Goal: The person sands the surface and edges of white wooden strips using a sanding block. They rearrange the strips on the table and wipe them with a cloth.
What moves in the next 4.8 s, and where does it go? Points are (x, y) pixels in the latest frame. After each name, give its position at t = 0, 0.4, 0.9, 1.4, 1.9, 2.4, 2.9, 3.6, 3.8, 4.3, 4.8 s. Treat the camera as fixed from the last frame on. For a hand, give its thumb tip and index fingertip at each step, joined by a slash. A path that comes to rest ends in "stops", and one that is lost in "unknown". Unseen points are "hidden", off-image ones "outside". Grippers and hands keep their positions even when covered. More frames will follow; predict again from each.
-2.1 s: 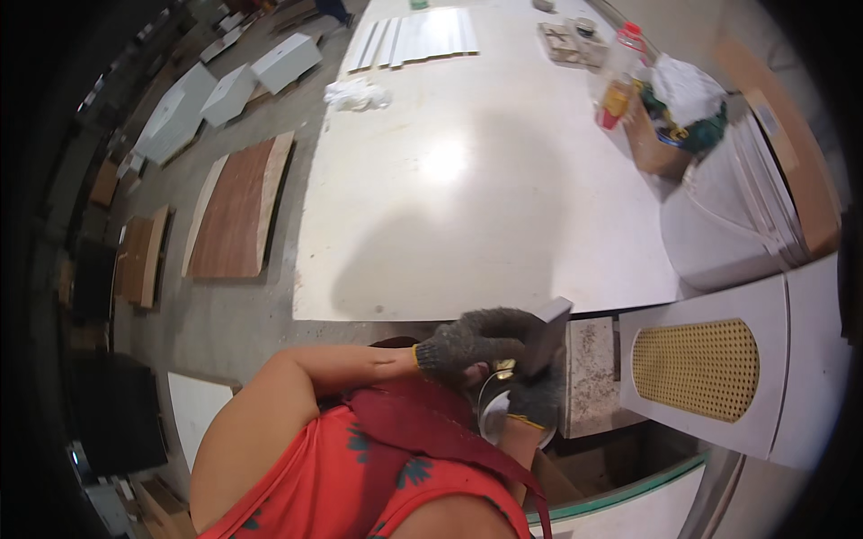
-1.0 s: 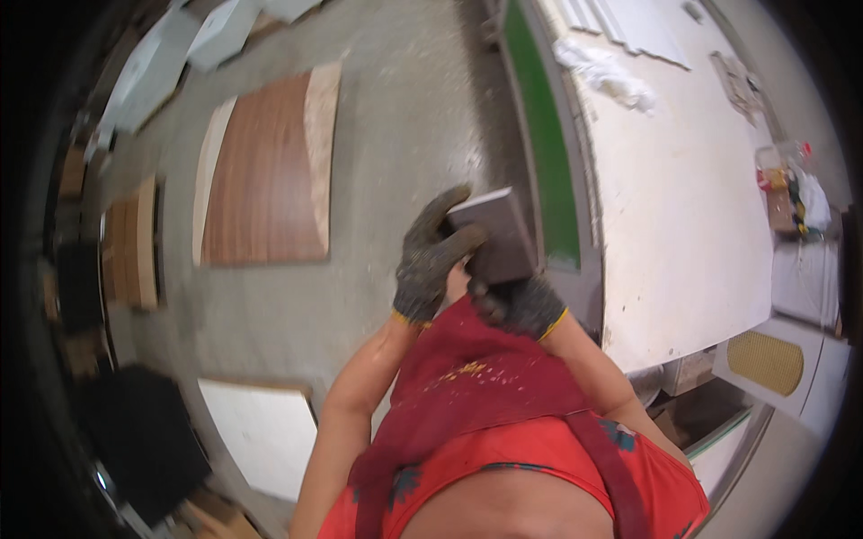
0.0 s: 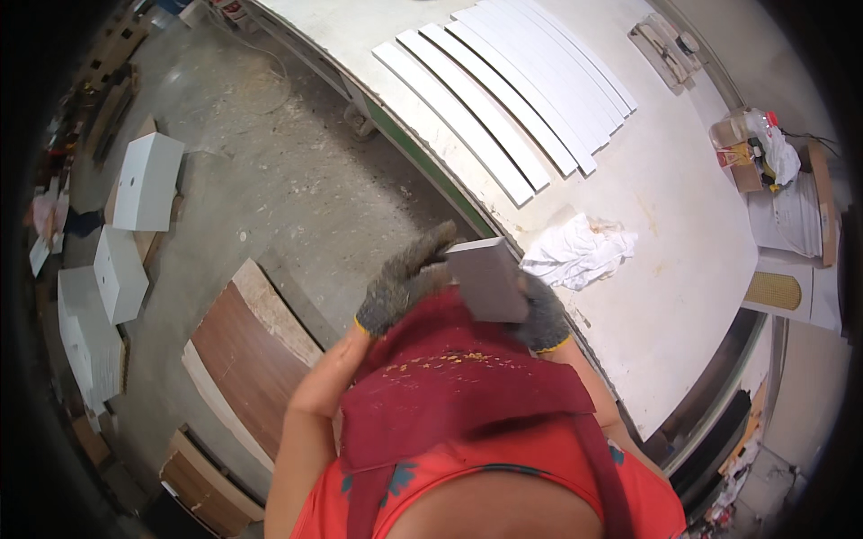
dark sanding block: (487, 279) (575, 186) (472, 96) (462, 79) (451, 72) (556, 158) (548, 137) (545, 138) (521, 124) (537, 145) (533, 134)
white wooden strip: (480, 105) (480, 105) (463, 101) (461, 95) (463, 96) (463, 112) stops
white wooden strip: (507, 94) (507, 94) (507, 94) (507, 94) (507, 94) (488, 96) (491, 94) (492, 96) (488, 88) stops
left hand: (446, 275)/(447, 229) (399, 83)/(401, 62) (424, 53)/(429, 40) (431, 49)/(436, 39) (430, 45)/(435, 35) (470, 71)/(485, 53) (470, 74)/(473, 65) stops
right hand: (521, 278)/(492, 264) (578, 189)/(593, 170) (461, 115)/(464, 86) (453, 95)/(456, 70) (440, 89)/(449, 68) (542, 170)/(557, 148) (529, 147)/(545, 128) (525, 147)/(541, 131) (502, 135)/(514, 116) (518, 156)/(531, 136) (521, 148)/(534, 127)

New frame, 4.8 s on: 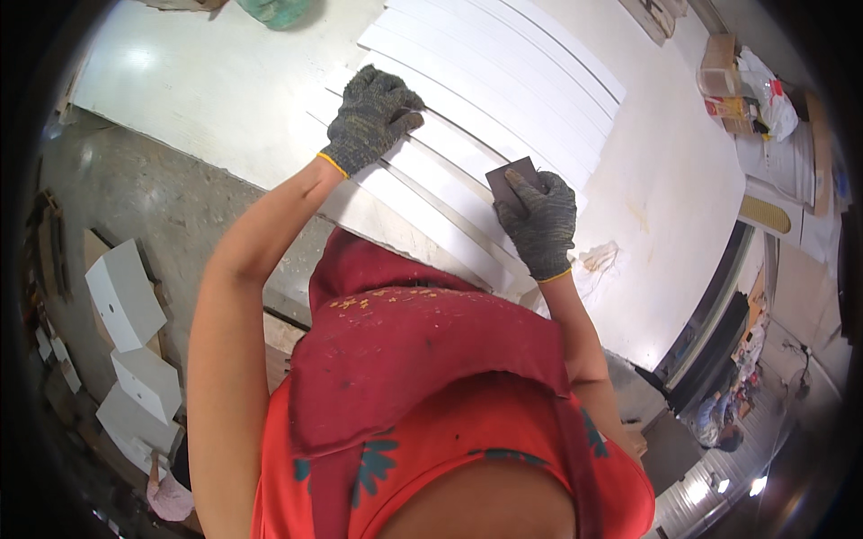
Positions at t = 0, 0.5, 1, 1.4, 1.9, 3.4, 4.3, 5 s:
dark sanding block: (515, 183) (548, 83) (498, 31) (499, 25) (486, 16) outside (590, 98) (460, 77)
white wooden strip: (530, 43) (530, 43) (530, 43) (530, 43) (530, 43) (530, 43) (505, 44) (523, 54)
white wooden strip: (541, 31) (541, 31) (517, 25) (517, 23) (517, 23) (529, 32) (521, 34) (521, 34)
left hand: (419, 120)/(416, 105) outside (416, 5)/outside (415, 2)/outside outside (413, 2)/outside (404, 1)/outside outside
right hand: (505, 205)/(515, 176) (537, 98)/(550, 72) (486, 49)/(491, 22) (489, 41)/(491, 18) (482, 35)/(481, 10) (441, 4)/outside (573, 96)/(587, 89) (440, 98)/(454, 78)

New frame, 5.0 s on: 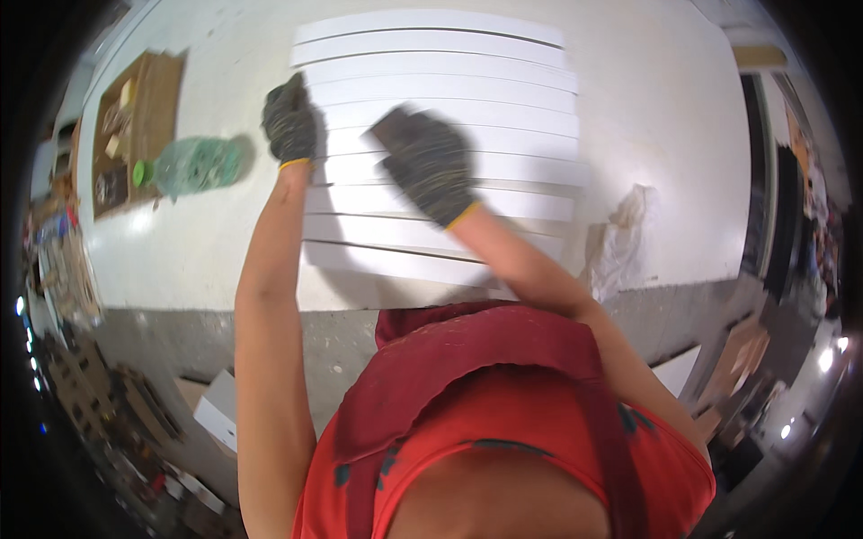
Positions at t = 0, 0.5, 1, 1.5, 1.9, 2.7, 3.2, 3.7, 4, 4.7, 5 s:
dark sanding block: (396, 132) (501, 130) (502, 158) (545, 150) (572, 162) (600, 165) (605, 162) (524, 138) (618, 131) (464, 97) (623, 94)
white wooden strip: (437, 89) (437, 89) (437, 89) (437, 89) (437, 89) (437, 89) (437, 89) (437, 89) (437, 89) (453, 90) (462, 88)
left hand: (302, 90)/(302, 78) (294, 91)/(292, 80) (396, 149)/(390, 108) unknown
right hand: (393, 162)/(392, 138) (482, 151)/(496, 119) (488, 180)/(491, 151) (528, 170)/(539, 143) (557, 179)/(563, 155) (586, 180)/(589, 158) (590, 178)/(590, 157) (513, 162)/(519, 134) (604, 130)/(615, 122) (479, 116)/(485, 90) (617, 88)/(623, 84)

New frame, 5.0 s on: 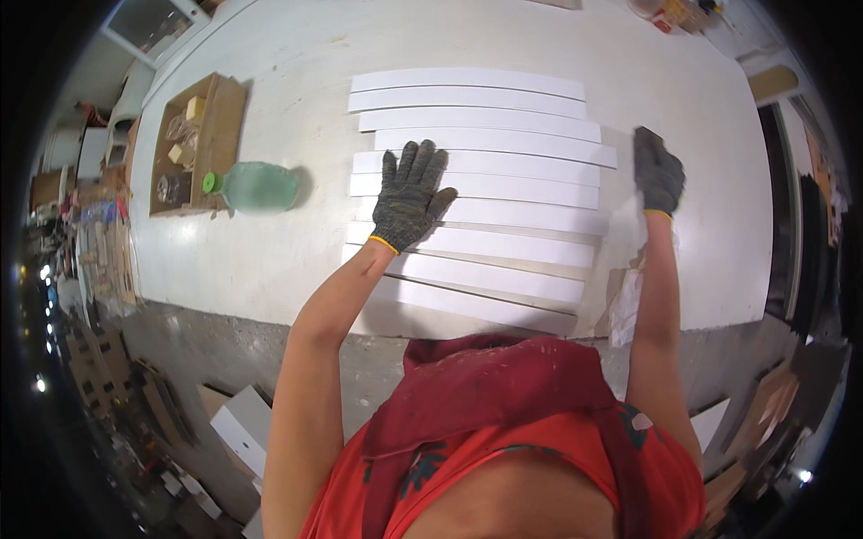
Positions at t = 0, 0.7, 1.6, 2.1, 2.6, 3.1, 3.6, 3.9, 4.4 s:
left hand: (452, 191)/(442, 153) (343, 216)/(332, 201) (395, 306)/(365, 240) (361, 240)/(337, 213) (330, 235)/(325, 219) (345, 253)/(331, 233) (347, 261)/(329, 234) stops
right hand: (642, 139)/(648, 135) (632, 208)/(641, 191) (566, 330)/(580, 276) (602, 246)/(614, 227) (609, 257)/(608, 244) (603, 274)/(601, 266) stops

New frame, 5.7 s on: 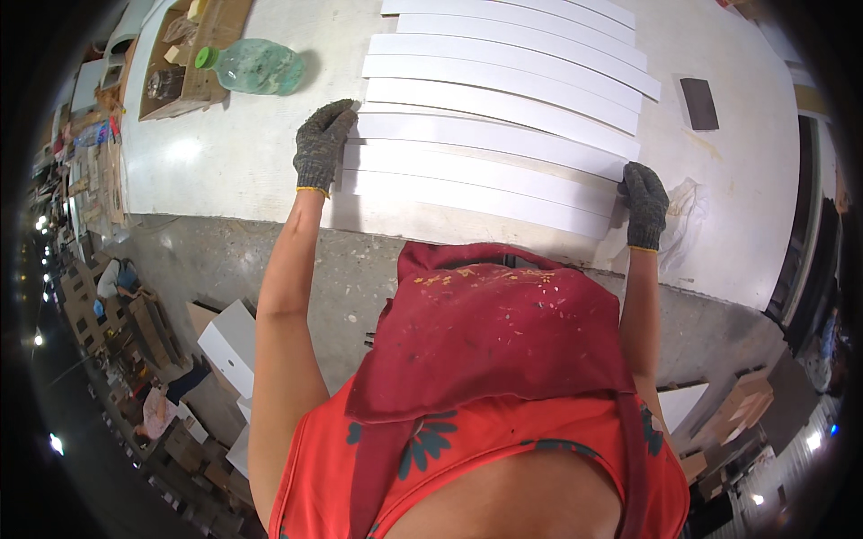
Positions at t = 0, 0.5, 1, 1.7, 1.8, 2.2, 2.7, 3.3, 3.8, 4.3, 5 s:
white wooden strip: (489, 128) (490, 138) (490, 140) (489, 148) stops
white wooden strip: (506, 104) (506, 104) (506, 104) (506, 104) (506, 104) (505, 104) (496, 115) (495, 125) stops
white wooden strip: (507, 77) (507, 77) (507, 77) (507, 77) (507, 77) (507, 77) (507, 77) (507, 77) (501, 83) (499, 93) (496, 103)
left hand: (351, 115)/(349, 105) (351, 118)/(350, 112) (348, 121)/(345, 107) (345, 134)/(339, 114) (346, 132)/(340, 112) (364, 102)/(356, 86) (357, 108)/(354, 99) (351, 100)/(348, 87) (344, 60)/(345, 51) (356, 81)/(350, 68) (345, 42)/(349, 38)
right hand: (629, 169)/(626, 167) (625, 177)/(625, 167) (629, 180)/(627, 168) (629, 193)/(626, 181) (629, 194)/(625, 182) (636, 153)/(643, 143) (641, 166)/(639, 153) (643, 159)/(635, 155) (641, 131)/(632, 126) (628, 136)/(631, 126) (656, 110)/(642, 110)

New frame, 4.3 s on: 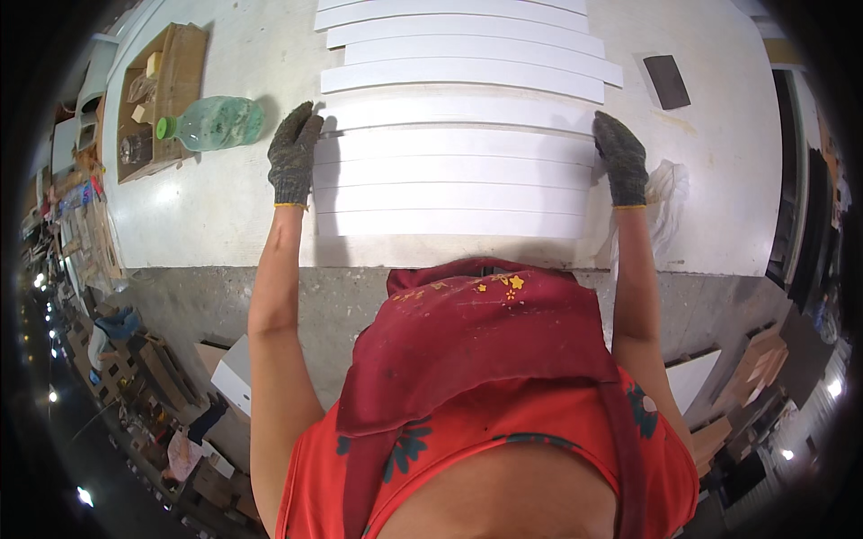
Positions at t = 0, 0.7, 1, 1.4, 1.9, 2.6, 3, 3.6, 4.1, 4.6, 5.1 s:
white wooden strip: (461, 71) (458, 74) (460, 92) (454, 98) stops
white wooden strip: (484, 50) (484, 50) (484, 50) (484, 50) (462, 61) (454, 73) stops
white wooden strip: (467, 28) (467, 28) (467, 28) (467, 28) (467, 28) (463, 27) (458, 37) (448, 40) stops
white wooden strip: (453, 9) (453, 9) (453, 9) (453, 9) (453, 9) (453, 9) (453, 9) (452, 10) (458, 28) (458, 39) (456, 43)
left hand: (316, 120)/(309, 107) (298, 83)/(302, 77) (321, 98)/(312, 82) (319, 69)/(312, 59) (313, 66)/(320, 61) (327, 45)/(326, 40) (316, 47)/(318, 45) (324, 31)/(307, 25) (323, 35)/(321, 34) (328, 42)/(318, 33) (305, 13)/(310, 11)
right hand: (597, 127)/(599, 115) (621, 96)/(608, 97) (602, 101)/(600, 94) (612, 80)/(627, 76) (620, 78)/(616, 75) (607, 45)/(610, 45) (626, 56)/(614, 56) (600, 35)/(602, 31) (615, 35)/(607, 33) (596, 42)/(601, 38) (593, 12)/(588, 10)

